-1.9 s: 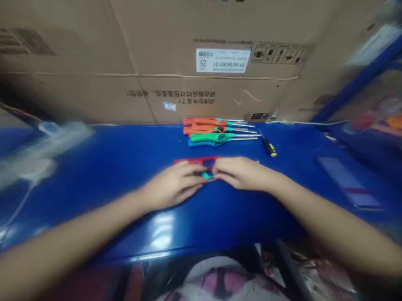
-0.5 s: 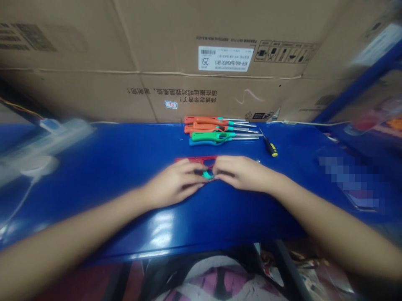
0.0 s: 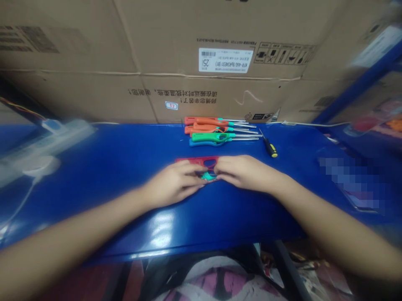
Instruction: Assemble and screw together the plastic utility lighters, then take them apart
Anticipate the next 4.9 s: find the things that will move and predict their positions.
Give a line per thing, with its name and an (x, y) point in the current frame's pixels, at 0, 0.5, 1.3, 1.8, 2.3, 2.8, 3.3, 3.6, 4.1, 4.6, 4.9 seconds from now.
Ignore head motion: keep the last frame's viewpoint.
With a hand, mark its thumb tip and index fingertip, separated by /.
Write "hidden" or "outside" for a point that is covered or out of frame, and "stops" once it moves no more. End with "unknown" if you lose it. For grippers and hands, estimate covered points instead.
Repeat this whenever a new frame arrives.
red lighter body with metal nozzle: (209, 177) (210, 177) (213, 178) (213, 178) (212, 177) (215, 176) (215, 176) (218, 177) (211, 180) stops
small clear gas tank: hidden hidden hidden hidden hidden hidden hidden (267, 119) (203, 171) (196, 170) (197, 172)
left hand: (200, 186)/(211, 183) (200, 186)/(208, 184) (198, 186)/(205, 185) (197, 187)/(212, 183) (197, 188)/(211, 183) (198, 185)/(212, 181) (194, 184)/(208, 177) (200, 182)/(212, 173) (206, 181)/(210, 179) (196, 170)/(201, 172) (196, 170)/(201, 174)
right hand: (219, 177)/(217, 177) (220, 177)/(219, 180) (225, 182)/(223, 182) (226, 181)/(219, 187) (226, 185)/(215, 188) (266, 124)/(261, 122) (280, 125)/(284, 120) (259, 128)/(259, 124) (207, 174)/(206, 171) (218, 183)/(215, 184) (215, 174)/(216, 174)

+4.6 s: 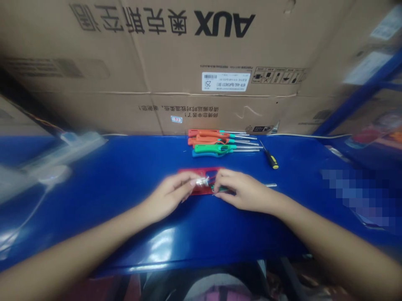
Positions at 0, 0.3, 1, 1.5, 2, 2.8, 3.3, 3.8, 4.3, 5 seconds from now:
small clear gas tank: (199, 181) (200, 183) (202, 183) (202, 185) stops
left hand: (198, 181)/(203, 183) (198, 182)/(203, 186) (201, 186)/(203, 184) (201, 187)/(204, 185) (201, 188)/(205, 185) stops
right hand: (220, 194)/(216, 195) (216, 185)/(218, 185) (211, 187)/(212, 187) (212, 186)/(213, 185) stops

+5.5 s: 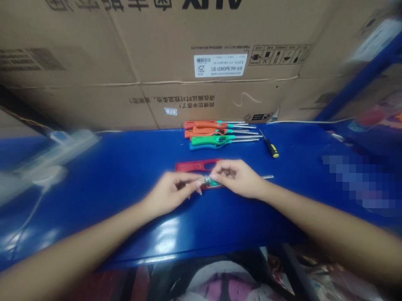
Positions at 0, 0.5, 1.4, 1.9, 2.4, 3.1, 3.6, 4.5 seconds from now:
small clear gas tank: (203, 180) (203, 179) (202, 180) (198, 182) (195, 185) stops
left hand: (202, 184)/(207, 181) (202, 182)/(206, 179) (203, 185)/(207, 182) (197, 184)/(198, 181) (193, 186)/(196, 186) stops
right hand: (210, 177)/(213, 180) (210, 176)/(212, 179) (210, 177)/(213, 181) (213, 181)/(210, 182) (220, 184)/(212, 185) (220, 185)/(213, 186) (224, 184)/(218, 186) (217, 184)/(219, 185)

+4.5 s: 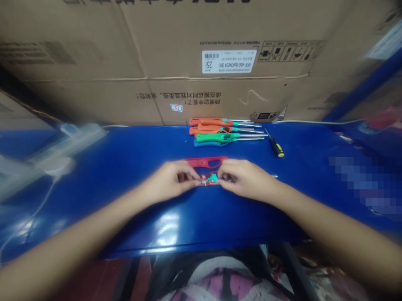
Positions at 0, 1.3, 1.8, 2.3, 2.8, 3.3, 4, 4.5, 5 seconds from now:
red lighter casing half: (203, 162) (203, 162) (203, 162) (203, 162) (203, 162) (204, 161) (206, 164) (207, 172) (206, 176)
left hand: (198, 183)/(200, 181) (201, 187)/(211, 179) (201, 184)/(211, 179) (198, 187)/(219, 181) (198, 187)/(219, 181) (199, 183)/(213, 180) (197, 172)/(203, 157) (200, 182)/(202, 172) (199, 185)/(201, 176)
right hand: (221, 181)/(223, 182) (226, 181)/(217, 183) (224, 180)/(216, 180) (226, 177)/(219, 177) (226, 178)/(222, 181) (232, 162)/(218, 163) (226, 159)/(228, 158) (222, 177)/(218, 168) (223, 181)/(219, 172)

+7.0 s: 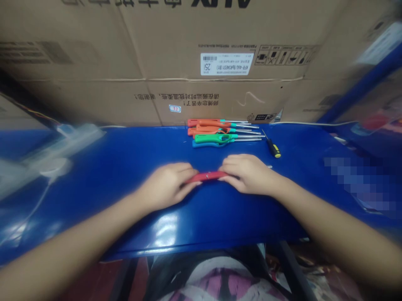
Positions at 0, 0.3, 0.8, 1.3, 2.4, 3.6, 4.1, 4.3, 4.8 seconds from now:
red lighter body with metal nozzle: (212, 177) (213, 178) (214, 172) (214, 169) (211, 176) (212, 176) (215, 171) (215, 167) (214, 172)
red lighter casing half: (203, 176) (204, 176) (205, 171) (205, 168) (201, 175) (202, 176) (205, 170) (205, 166) (203, 173)
left hand: (199, 183)/(201, 178) (200, 185)/(203, 180) (197, 180)/(202, 171) (196, 178)/(201, 168) (205, 186)/(208, 173) (198, 186)/(205, 175) (195, 177)/(201, 169) (193, 172)/(197, 165) (196, 182)/(201, 170)
right hand: (220, 178)/(222, 177) (221, 178)/(224, 178) (224, 174)/(224, 172) (221, 172)/(222, 164) (214, 181)/(210, 175) (225, 173)/(220, 175) (221, 173)/(221, 170) (223, 169)/(225, 167) (225, 170)/(227, 171)

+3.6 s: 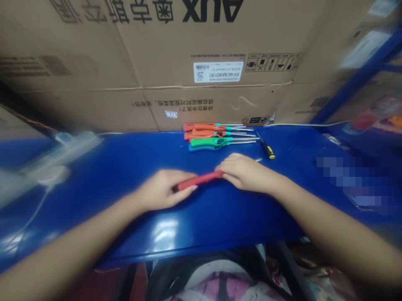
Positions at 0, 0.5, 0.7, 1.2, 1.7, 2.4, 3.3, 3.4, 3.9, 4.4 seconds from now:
red lighter body with metal nozzle: (207, 179) (210, 174) (210, 170) (209, 176) (209, 174) (205, 162) (205, 181) (205, 182) (208, 172) (215, 175)
red lighter casing half: (198, 180) (201, 174) (201, 170) (199, 177) (200, 174) (196, 163) (196, 182) (196, 183) (198, 173) (205, 176)
left hand: (194, 189)/(201, 179) (191, 181)/(197, 173) (189, 176)/(193, 169) (192, 185)/(197, 174) (191, 183)/(196, 174) (187, 174)/(189, 167) (195, 190)/(195, 188) (195, 191)/(196, 187) (194, 182)/(197, 165) (193, 185)/(197, 171)
right hand: (220, 175)/(216, 178) (216, 176)/(217, 173) (219, 172)/(221, 170) (220, 173)/(223, 173) (219, 171)/(220, 171) (232, 155)/(231, 155) (219, 178)/(218, 177) (219, 178)/(217, 177) (226, 166)/(222, 165) (232, 172)/(235, 172)

